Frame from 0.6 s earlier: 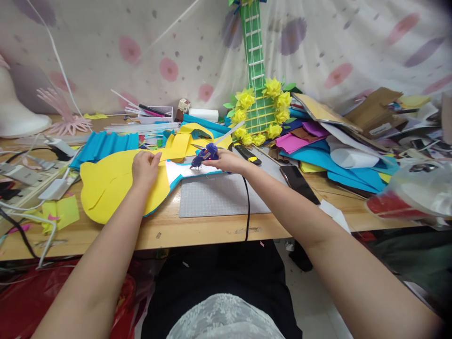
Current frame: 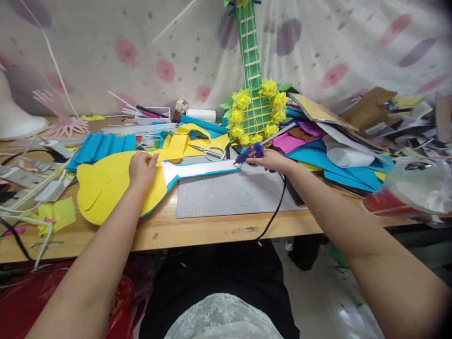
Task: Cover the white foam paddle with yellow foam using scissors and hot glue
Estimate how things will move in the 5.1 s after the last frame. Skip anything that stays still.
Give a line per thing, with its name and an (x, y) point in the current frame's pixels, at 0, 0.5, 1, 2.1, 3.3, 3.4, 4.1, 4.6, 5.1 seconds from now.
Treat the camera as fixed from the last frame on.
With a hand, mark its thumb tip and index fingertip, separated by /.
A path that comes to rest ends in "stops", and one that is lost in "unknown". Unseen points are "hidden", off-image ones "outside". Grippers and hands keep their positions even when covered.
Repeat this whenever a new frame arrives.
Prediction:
blue hot glue gun: (252, 153) (259, 152) (279, 155) stops
yellow paddle-shaped foam sheet: (118, 186) (117, 185) (119, 184) (133, 185) (145, 182) stops
left hand: (156, 155)/(151, 163) (157, 155)/(152, 165) (157, 154)/(153, 164) (171, 159)/(168, 146) (175, 170)/(178, 151) (177, 170)/(183, 152) (183, 173)/(189, 157) stops
right hand: (246, 160)/(252, 162) (252, 161)/(256, 160) (269, 156)/(269, 164) (222, 157)/(225, 161) (235, 156)/(241, 160) (237, 157)/(242, 162) (239, 163)/(240, 165) (242, 160)/(241, 161) (238, 159)/(241, 160)

